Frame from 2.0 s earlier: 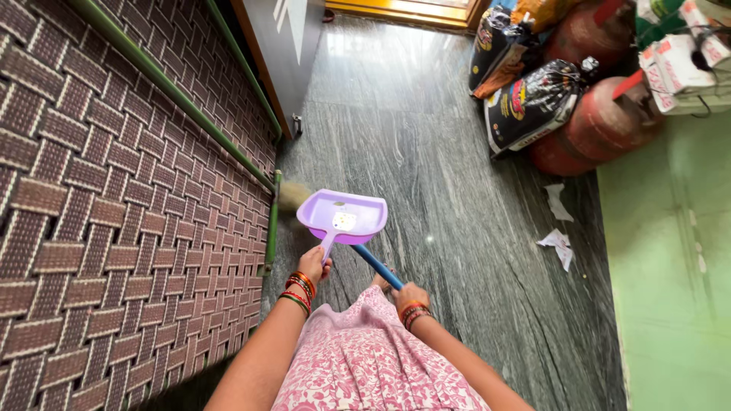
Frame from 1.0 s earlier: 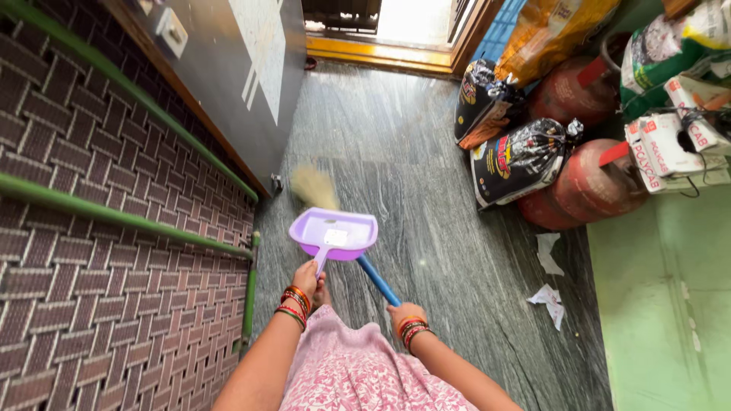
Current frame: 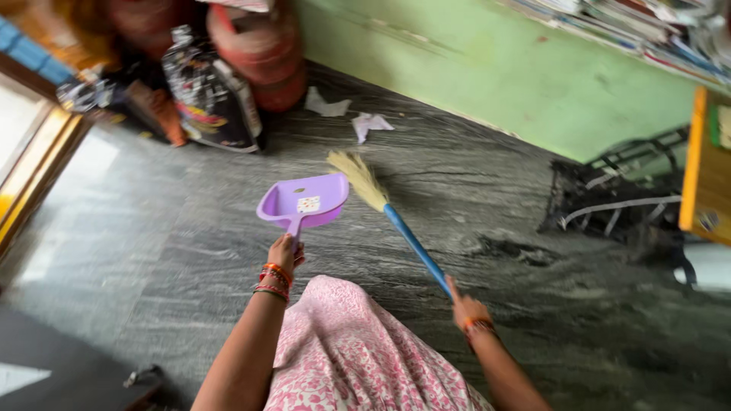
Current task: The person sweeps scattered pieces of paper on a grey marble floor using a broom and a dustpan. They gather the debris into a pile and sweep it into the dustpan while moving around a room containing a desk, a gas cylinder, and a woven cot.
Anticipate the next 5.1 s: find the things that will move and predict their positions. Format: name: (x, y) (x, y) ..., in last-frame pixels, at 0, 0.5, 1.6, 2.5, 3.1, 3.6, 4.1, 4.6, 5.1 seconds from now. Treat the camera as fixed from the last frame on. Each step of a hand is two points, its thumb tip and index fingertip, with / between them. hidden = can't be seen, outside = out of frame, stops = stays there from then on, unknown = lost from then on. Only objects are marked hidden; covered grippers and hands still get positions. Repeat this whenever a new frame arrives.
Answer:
purple plastic dustpan: (304, 202) (377, 168) (404, 103) (457, 103) (472, 96) (463, 94) (462, 95) (449, 97) (390, 95)
grass broom with blue handle: (389, 211) (439, 248) (518, 177) (567, 162) (519, 146) (527, 149) (516, 171) (492, 135) (449, 132)
folded white paper strip: (379, 123) (379, 123) (379, 123) (420, 79) (381, 108) stops
left hand: (289, 235)/(297, 238) (360, 186)/(366, 193) (389, 116)/(394, 125) (440, 112)/(443, 121) (449, 106)/(452, 114) (443, 105)/(445, 113) (441, 107)/(443, 113) (428, 112)/(428, 117) (385, 106)/(387, 116)
right hand: (454, 305)/(447, 278) (461, 306)/(472, 295) (495, 222)/(502, 233) (579, 272)/(591, 272) (523, 214)/(522, 217) (544, 261)/(560, 255) (503, 235)/(511, 242) (510, 226)/(523, 228) (458, 199)/(465, 202)

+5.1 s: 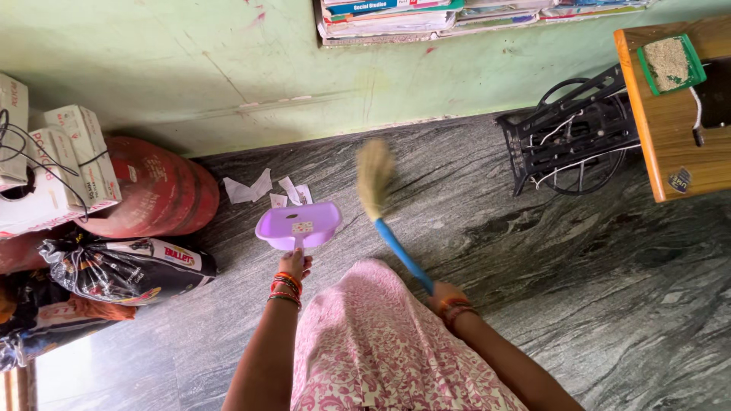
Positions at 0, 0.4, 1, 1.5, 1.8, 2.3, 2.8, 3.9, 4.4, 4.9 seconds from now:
purple plastic dustpan: (299, 226) (310, 219) (344, 206) (408, 195) (445, 210) (488, 224) (503, 223) (493, 243) (531, 261) (593, 294)
grass broom with blue handle: (380, 225) (357, 219) (388, 217) (522, 255) (484, 261) (537, 297) (646, 357) (497, 281) outside outside
small pink-printed paper scrap: (278, 201) (264, 213) (279, 198) stops
left hand: (301, 243)/(309, 248) (307, 241)/(314, 244) (340, 222)/(344, 229) (399, 210)/(400, 218) (431, 224)/(432, 232) (472, 237)/(471, 245) (487, 237)/(484, 244) (477, 260)/(474, 265) (509, 278)/(505, 280) (560, 301)/(559, 305)
right hand: (428, 299)/(435, 293) (445, 300)/(452, 293) (453, 300)/(461, 294) (529, 358)/(540, 355) (500, 348)/(505, 344) outside (606, 404)/outside (544, 396)/(546, 380) outside outside

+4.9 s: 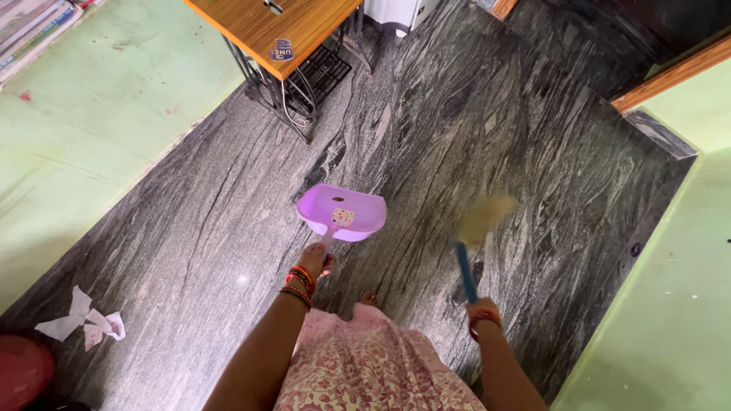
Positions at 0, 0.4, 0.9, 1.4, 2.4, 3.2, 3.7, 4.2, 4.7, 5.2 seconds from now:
purple plastic dustpan: (342, 213) (330, 203) (324, 201) (277, 217) (162, 268) (157, 238) (182, 205) (166, 210) (136, 213) (127, 214)
grass broom with blue handle: (461, 249) (351, 232) (432, 205) (319, 225) (227, 200) (229, 161) (234, 168) (263, 144) (185, 201) (240, 171)
left hand: (321, 241)/(328, 242) (315, 229)/(323, 232) (309, 222)/(319, 226) (271, 242)/(283, 244) (162, 292)/(178, 290) (159, 258)/(175, 256) (183, 228)/(198, 227) (171, 232)/(185, 231) (142, 235)/(158, 235) (132, 230)/(147, 233)
right hand: (463, 300)/(472, 306) (404, 279)/(411, 277) (450, 274)/(460, 278) (380, 264)/(386, 262) (325, 235)/(331, 222) (329, 200)/(334, 187) (313, 189)/(316, 180) (328, 189)/(333, 177) (297, 211)/(297, 194) (298, 207)/(307, 200)

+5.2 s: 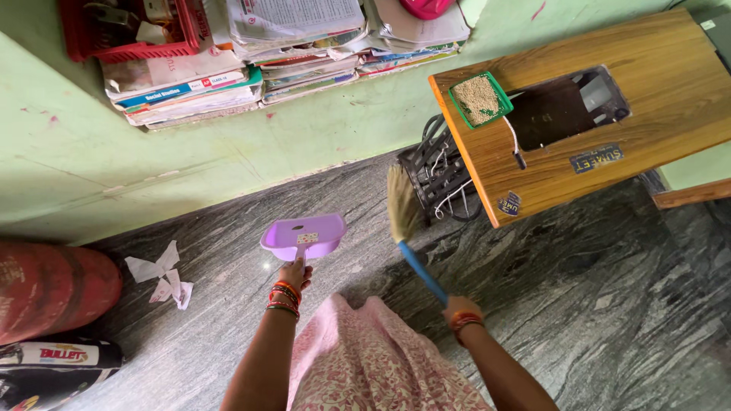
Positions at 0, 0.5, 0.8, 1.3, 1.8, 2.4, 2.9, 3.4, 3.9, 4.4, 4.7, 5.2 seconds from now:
purple plastic dustpan: (304, 237) (308, 234) (306, 244) (286, 265) (278, 279) (263, 307) (235, 354) (174, 371) (96, 365) (38, 381) (60, 371) (91, 360)
grass broom with blue handle: (404, 248) (389, 238) (407, 263) (366, 244) (358, 280) (385, 302) (315, 336) outside (138, 405) (123, 403) (145, 383) outside
large white paper scrap: (152, 266) (152, 266) (152, 266) (152, 266) (152, 266) (152, 266) (152, 266) (152, 266) (153, 282) (154, 307) (156, 330) (167, 338)
folded white paper strip: (180, 291) (180, 291) (180, 291) (180, 291) (180, 291) (180, 291) (180, 291) (180, 291) (177, 307) (172, 333) (168, 356) (186, 354)
left hand: (302, 253)/(308, 259) (301, 254)/(309, 258) (300, 262)/(309, 266) (283, 283)/(292, 286) (277, 298)/(288, 301) (260, 330)/(268, 330) (225, 381)/(234, 381) (153, 406)/(165, 403) outside outside outside outside/(72, 410)
right hand: (440, 310)/(450, 307) (462, 324)/(469, 310) (441, 338)/(450, 334) (453, 319)/(457, 302) (411, 341)/(417, 333) (409, 393)/(421, 384) outside outside outside outside outside outside

